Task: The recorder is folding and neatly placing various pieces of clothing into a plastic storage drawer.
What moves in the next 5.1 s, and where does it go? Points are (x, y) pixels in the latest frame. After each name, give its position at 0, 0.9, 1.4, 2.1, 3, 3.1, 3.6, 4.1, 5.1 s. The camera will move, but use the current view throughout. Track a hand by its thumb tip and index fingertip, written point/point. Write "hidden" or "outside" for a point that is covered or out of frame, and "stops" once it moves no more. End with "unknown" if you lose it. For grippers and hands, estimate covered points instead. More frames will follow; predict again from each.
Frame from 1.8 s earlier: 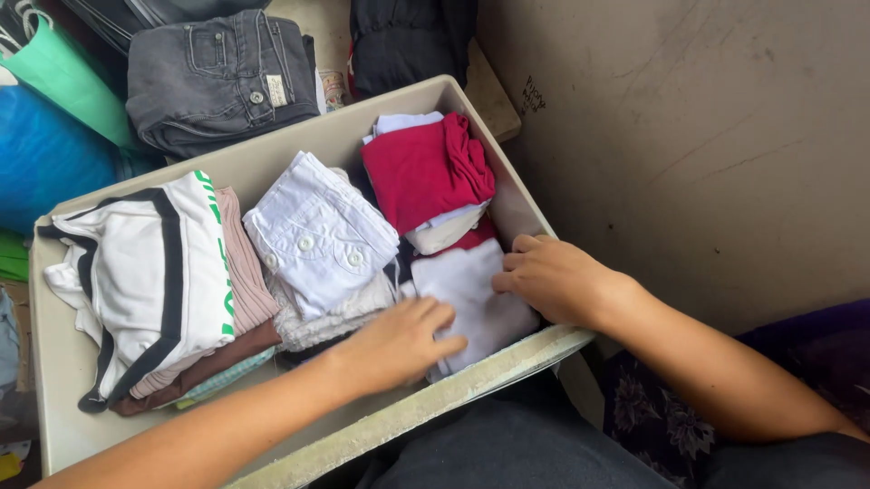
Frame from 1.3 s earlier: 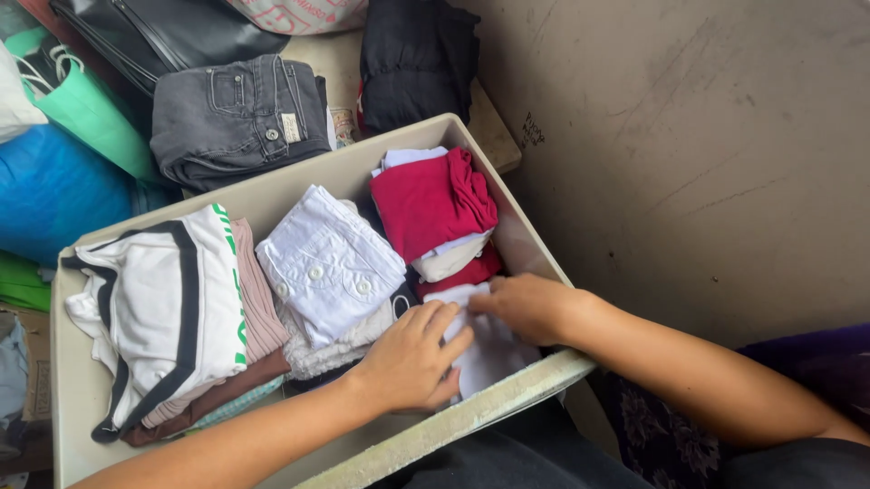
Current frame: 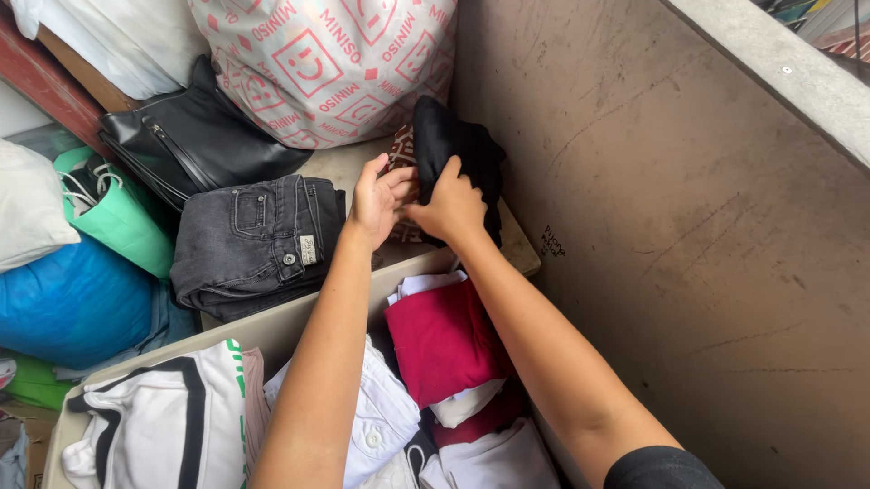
folded black garment: (459, 166) (472, 362) (466, 444) (486, 467) stops
brown and white patterned garment: (402, 170) (402, 170) (402, 170) (402, 170) (434, 164) (436, 163) (460, 155) (443, 164) (594, 391)
left hand: (384, 154)/(422, 168) (407, 386)/(435, 289) outside outside/(462, 443) (385, 170)/(393, 182) (384, 172)/(396, 181) (411, 205)/(390, 209) (399, 202)/(394, 199) (501, 363)/(562, 426)
right hand: (411, 202)/(456, 161) (545, 389)/(501, 341) outside outside/(501, 410) (414, 216)/(411, 171) (423, 207)/(417, 174) (476, 159)/(479, 144) (432, 209)/(421, 179) (589, 450)/(564, 402)

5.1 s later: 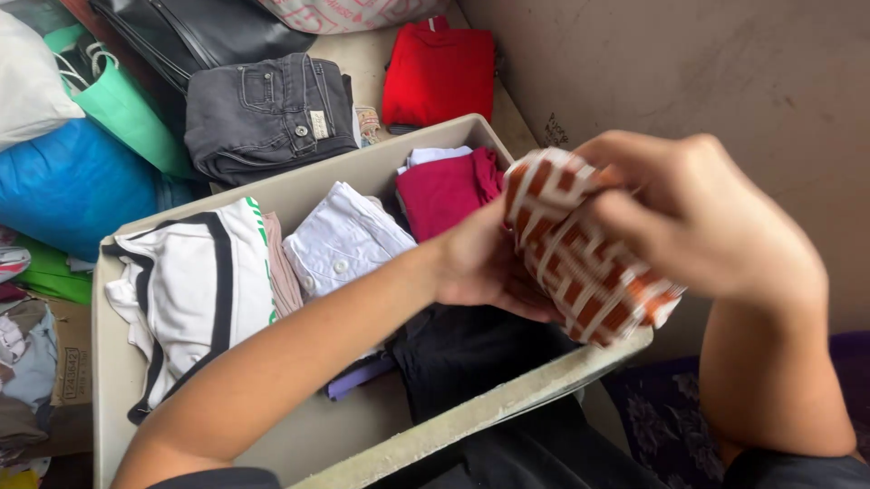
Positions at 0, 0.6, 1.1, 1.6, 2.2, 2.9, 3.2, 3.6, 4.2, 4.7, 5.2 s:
brown and white patterned garment: (587, 247) (513, 323) (511, 363) (490, 351) (490, 351) (490, 351) (490, 351) (490, 351) (490, 351) hidden hidden
folded clothes stack with red top: (439, 76) (439, 76) (439, 76) (439, 76) (444, 76) (441, 91) (440, 95) (440, 99) (479, 42) (496, 294) (495, 315)
left hand: (507, 179)/(560, 249) (486, 337)/(476, 260) (490, 409)/(491, 316) (481, 281)/(464, 252) (417, 85)/(405, 98) (412, 88)/(396, 101) (417, 88)/(401, 101) (418, 82)/(406, 97) (431, 28)/(435, 29) (446, 251)/(433, 221) (466, 277)/(470, 263)
right hand: (589, 199)/(568, 172) (554, 339)/(504, 258) (542, 352)/(509, 312) (519, 220)/(510, 194) (470, 90)/(488, 91) (470, 100)/(482, 105) (466, 94)/(477, 111) (464, 83)/(462, 97) (511, 52)/(498, 43) (549, 319)/(523, 301) (529, 310)/(512, 214)

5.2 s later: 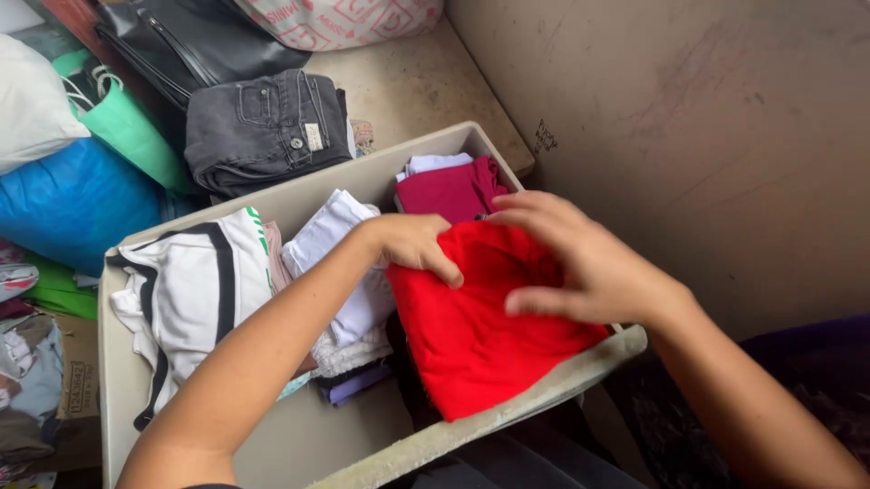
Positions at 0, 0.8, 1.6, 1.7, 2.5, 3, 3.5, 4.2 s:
folded clothes stack with red top: (492, 319) (456, 310) stops
folded clothes stack with gray jeans: (268, 132) (268, 132) (279, 143) (280, 143) (201, 69) (188, 298) (290, 368) (316, 436)
left hand: (459, 280)/(464, 267) (494, 355)/(476, 261) (204, 120)/(212, 147) (209, 115)/(217, 139) (82, 66)/(149, 74) (46, 327)/(110, 291) (193, 454)/(228, 372) (221, 487)/(227, 441)
right hand: (517, 308)/(499, 216) (517, 367)/(479, 257) (296, 97)/(346, 123) (294, 103)/(345, 124) (236, 31)/(254, 26) (239, 251)/(244, 231) (353, 373)/(349, 301) (392, 437)/(354, 344)

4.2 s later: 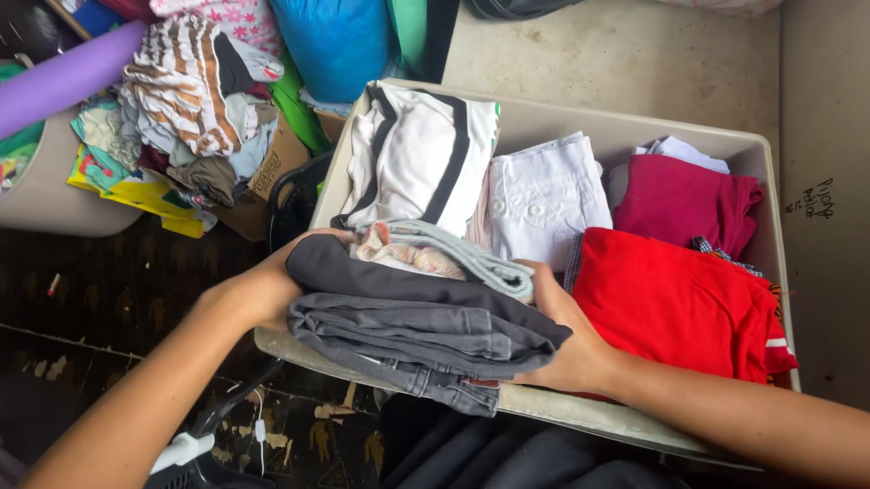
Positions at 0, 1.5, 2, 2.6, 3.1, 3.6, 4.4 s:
folded clothes stack with gray jeans: (421, 315) (399, 303) (410, 329) (397, 299) (411, 332) (428, 324) (433, 317)
white buttoned garment: (546, 201) (546, 201) (546, 201) (546, 201) (546, 201) (546, 201) (552, 219)
left hand: (330, 297)/(347, 267) (365, 320)/(382, 235) (366, 318)/(375, 263) (382, 331)/(344, 256) (397, 342)/(363, 277) (438, 333)/(413, 271) (502, 262)/(592, 190)
right hand: (492, 368)/(512, 265) (428, 331)/(452, 243) (430, 314)/(448, 270) (412, 329)/(450, 249) (433, 335)/(458, 265) (471, 327)/(501, 265) (583, 219)/(606, 226)

